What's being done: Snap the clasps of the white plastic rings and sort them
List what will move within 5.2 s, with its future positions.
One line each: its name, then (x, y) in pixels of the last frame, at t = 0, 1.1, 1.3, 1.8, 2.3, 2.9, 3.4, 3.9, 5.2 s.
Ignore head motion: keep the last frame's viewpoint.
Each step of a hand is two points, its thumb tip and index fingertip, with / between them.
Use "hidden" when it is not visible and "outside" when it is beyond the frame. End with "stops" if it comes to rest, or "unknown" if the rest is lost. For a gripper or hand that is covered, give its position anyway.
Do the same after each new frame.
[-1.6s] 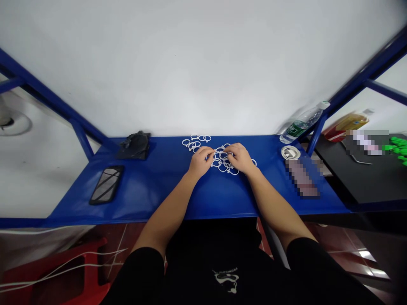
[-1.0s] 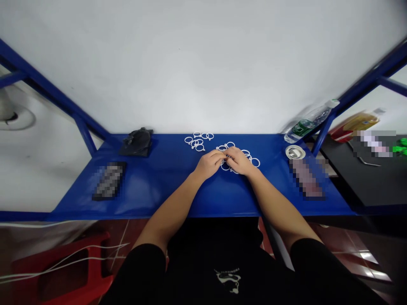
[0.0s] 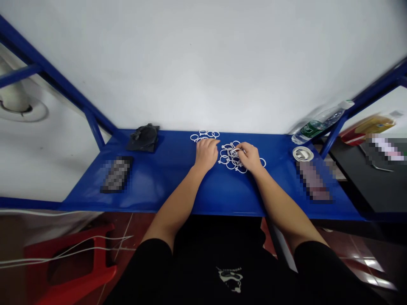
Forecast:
white plastic ring: hidden (227, 151) (229, 152) (232, 156) (237, 150) hidden hidden hidden hidden
white plastic ring: hidden (200, 141) (200, 141) (200, 141) (199, 144) (229, 152) (224, 155) (224, 149) (230, 154)
left hand: (216, 147)/(220, 143) (225, 152)/(226, 152) (227, 153)/(227, 154) (232, 158)/(231, 158) (204, 145)/(201, 140) (226, 151)/(225, 151) (226, 156)/(224, 159) (224, 151)/(224, 147) (224, 154)/(229, 151)
right hand: (239, 151)/(235, 151) (231, 154)/(227, 146) (231, 154)/(226, 151) (237, 154)/(232, 156) (242, 150)/(236, 151) (231, 154)/(226, 144) (227, 159)/(220, 148) (226, 149)/(221, 144) (228, 154)/(229, 161)

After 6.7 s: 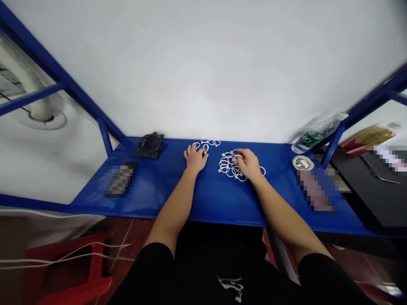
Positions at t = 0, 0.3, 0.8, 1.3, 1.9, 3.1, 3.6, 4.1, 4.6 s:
white plastic ring: (205, 147) (205, 148) (227, 158) (228, 160) (225, 163) hidden hidden hidden hidden
white plastic ring: (196, 146) (196, 146) (196, 146) (196, 146) (196, 146) (224, 160) (225, 160) (227, 162) (235, 159)
left hand: (207, 155)/(205, 151) (209, 151)/(208, 151) (225, 161)/(227, 162) (225, 162)/(229, 159) (219, 161)/(226, 163) (222, 158)/(225, 157) (220, 160)/(227, 159) (220, 162)/(225, 161) (220, 149)/(221, 146)
right hand: (238, 157)/(234, 151) (238, 157)/(234, 154) (232, 161)/(227, 151) (229, 161)/(226, 160) (226, 165)/(223, 166) (227, 164)/(223, 161) (229, 162)/(225, 162) (229, 163)/(225, 163) (232, 161)/(229, 161)

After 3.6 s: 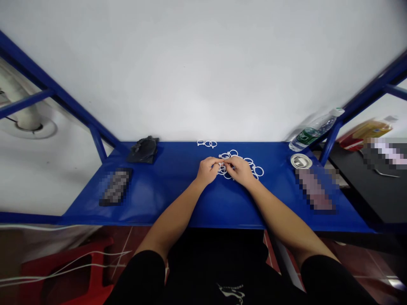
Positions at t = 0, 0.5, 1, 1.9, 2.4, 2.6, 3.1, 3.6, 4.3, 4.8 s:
white plastic ring: (221, 162) (223, 163) (232, 161) hidden hidden hidden hidden hidden hidden hidden
white plastic ring: hidden hidden hidden (195, 159) (223, 164) (222, 166) (228, 166) (232, 159) hidden hidden
white plastic ring: hidden hidden hidden (199, 158) (196, 157) (196, 157) (196, 157) (197, 156) (223, 166) (222, 165)
left hand: (217, 162)/(224, 161) (217, 164)/(222, 162) (217, 150)/(218, 147) (202, 164)/(202, 164) (221, 163)/(222, 167) (220, 163)/(221, 167) (226, 166)/(225, 170) (202, 157)/(199, 153) (221, 163)/(223, 159) (221, 163)/(223, 159)
right hand: (226, 164)/(222, 163) (226, 164)/(222, 164) (230, 162)/(227, 162) (229, 161)/(226, 159) (225, 166)/(220, 163) (225, 167)/(222, 167) (231, 167)/(228, 170) (235, 161)/(229, 161) (223, 169)/(220, 165) (227, 165)/(225, 168)

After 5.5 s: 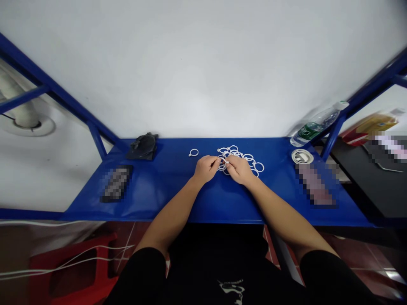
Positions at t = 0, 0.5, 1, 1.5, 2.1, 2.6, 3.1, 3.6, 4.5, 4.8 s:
white plastic ring: (223, 162) (222, 162) (223, 162) (223, 162) (227, 162) (230, 154) hidden hidden hidden hidden
white plastic ring: (194, 152) (194, 152) (194, 152) (194, 152) (194, 152) (194, 152) (217, 160) (219, 161) stops
left hand: (219, 159)/(221, 162) (219, 161)/(222, 160) (221, 161)/(222, 162) (221, 161)/(221, 163) (226, 164)/(224, 166) (197, 155)/(191, 148) (215, 157)/(216, 156) (224, 161)/(224, 157) (220, 159)/(222, 158) (221, 160)/(223, 159)
right hand: (226, 163)/(223, 166) (225, 163)/(222, 164) (226, 162)/(223, 165) (226, 162)/(221, 163) (230, 162)/(224, 164) (235, 157)/(225, 152) (223, 163)/(220, 154) (226, 160)/(224, 161) stops

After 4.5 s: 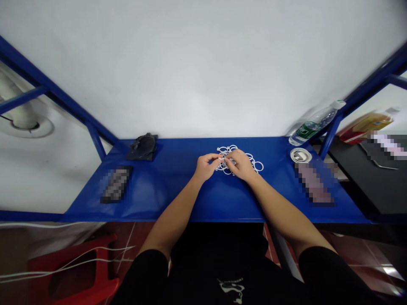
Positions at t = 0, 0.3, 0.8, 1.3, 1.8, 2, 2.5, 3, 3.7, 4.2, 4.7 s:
pile of white plastic rings: (237, 161) (237, 161) (237, 161) (237, 161) (231, 162) (227, 160) (211, 153) (214, 151) (218, 155) stops
left hand: (220, 158)/(222, 157) (221, 159)/(222, 158) (217, 161)/(220, 161) (226, 164)/(226, 154) (233, 177)/(227, 151) (232, 173)/(230, 150) (215, 164)/(212, 149) (216, 165)/(212, 149) (216, 163)/(211, 148) (213, 160)/(212, 150) (217, 155)/(219, 153)
right hand: (225, 159)/(224, 161) (225, 160)/(224, 161) (223, 162)/(223, 163) (229, 160)/(233, 163) (232, 168)/(236, 149) (226, 163)/(228, 148) (212, 159)/(212, 149) (213, 157)/(215, 143) (228, 153)/(227, 148) (224, 162)/(221, 154) (223, 164)/(219, 153)

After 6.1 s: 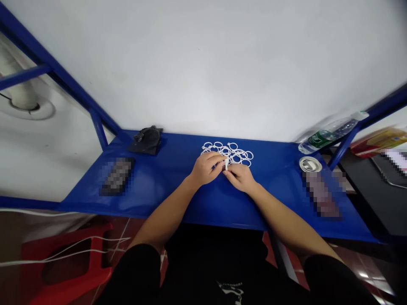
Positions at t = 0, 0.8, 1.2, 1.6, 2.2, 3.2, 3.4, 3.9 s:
white plastic ring: (226, 164) (229, 165) (229, 166) (222, 165) (225, 186) stops
left hand: (223, 162)/(228, 158) (228, 164)/(230, 163) (229, 164)/(230, 165) (220, 160)/(221, 162) (229, 174)/(229, 174) (227, 166)/(228, 165) stops
right hand: (224, 172)/(222, 173) (230, 165)/(228, 165) (231, 166)/(228, 167) (235, 160)/(232, 159) (234, 170)/(228, 168) (231, 166)/(227, 164) (231, 166)/(228, 166) (233, 165)/(231, 166)

